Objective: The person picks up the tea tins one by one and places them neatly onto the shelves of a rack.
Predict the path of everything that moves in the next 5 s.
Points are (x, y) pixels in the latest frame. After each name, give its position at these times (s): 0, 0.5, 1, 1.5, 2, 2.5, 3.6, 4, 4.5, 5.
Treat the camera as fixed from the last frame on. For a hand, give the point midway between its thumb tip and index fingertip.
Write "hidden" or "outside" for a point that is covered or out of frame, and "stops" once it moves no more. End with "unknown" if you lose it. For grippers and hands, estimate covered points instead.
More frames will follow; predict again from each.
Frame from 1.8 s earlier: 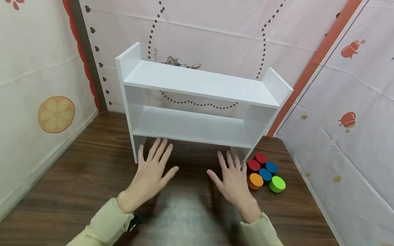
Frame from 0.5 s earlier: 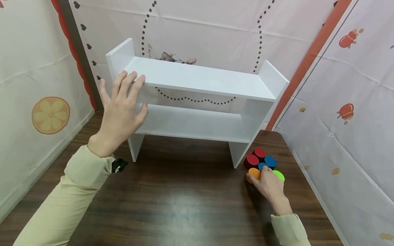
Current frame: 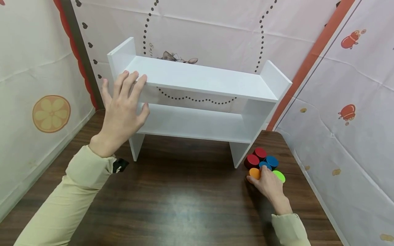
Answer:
orange tea tin: (254, 175) (251, 175) (242, 165) (233, 152) (225, 138) (220, 121) (198, 74) (189, 70) (185, 74) (186, 74)
right hand: (252, 177) (248, 176) (238, 166) (230, 153) (222, 139) (216, 122) (196, 72) (185, 68) (181, 71) (198, 68)

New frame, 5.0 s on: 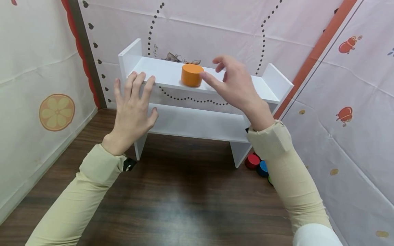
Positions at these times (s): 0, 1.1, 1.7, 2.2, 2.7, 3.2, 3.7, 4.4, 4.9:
lime green tea tin: (279, 177) (279, 177) (279, 177) (277, 178) (278, 178) (280, 170) (277, 158) (269, 144) (266, 131)
right hand: (205, 70) (264, 149) (277, 172) (275, 176) (276, 178) (276, 170) (272, 158) (266, 144) (262, 132)

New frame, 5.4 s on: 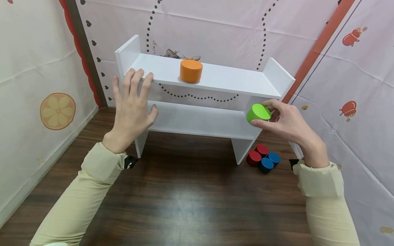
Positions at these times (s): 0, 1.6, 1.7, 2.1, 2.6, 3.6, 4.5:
lime green tea tin: (259, 115) (234, 75) (233, 74) (230, 75) stops
right hand: (255, 116) (230, 73) (229, 73) (226, 72) (227, 72) (281, 126) (267, 169)

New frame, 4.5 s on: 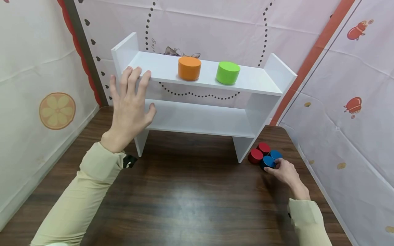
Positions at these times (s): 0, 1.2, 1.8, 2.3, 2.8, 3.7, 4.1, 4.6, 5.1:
blue tea tin: (267, 163) (268, 166) (270, 160) (268, 150) (266, 142) (265, 122) (268, 108) (269, 91) (263, 79)
right hand: (269, 167) (267, 165) (267, 158) (266, 149) (264, 141) (263, 121) (265, 107) (267, 89) (260, 75)

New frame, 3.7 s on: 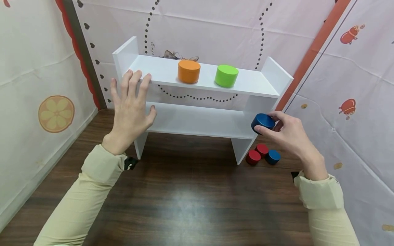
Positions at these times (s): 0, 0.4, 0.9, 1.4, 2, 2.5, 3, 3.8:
blue tea tin: (263, 124) (265, 110) (267, 93) (261, 81) (258, 78) stops
right hand: (261, 123) (263, 109) (264, 92) (258, 77) (256, 71) (255, 72) (270, 79) (275, 136)

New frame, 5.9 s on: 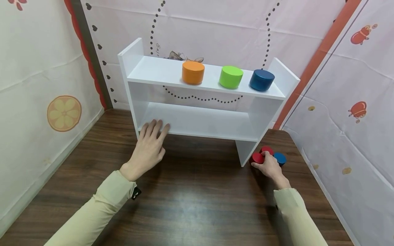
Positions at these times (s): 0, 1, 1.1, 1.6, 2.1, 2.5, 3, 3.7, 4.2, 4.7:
red tea tin: (257, 159) (258, 165) (257, 164) (245, 154) (229, 142) (213, 133) (197, 124) (191, 123) stops
right hand: (256, 160) (256, 165) (255, 165) (242, 156) (226, 143) (209, 133) (194, 124) (187, 122) (200, 125) (239, 146)

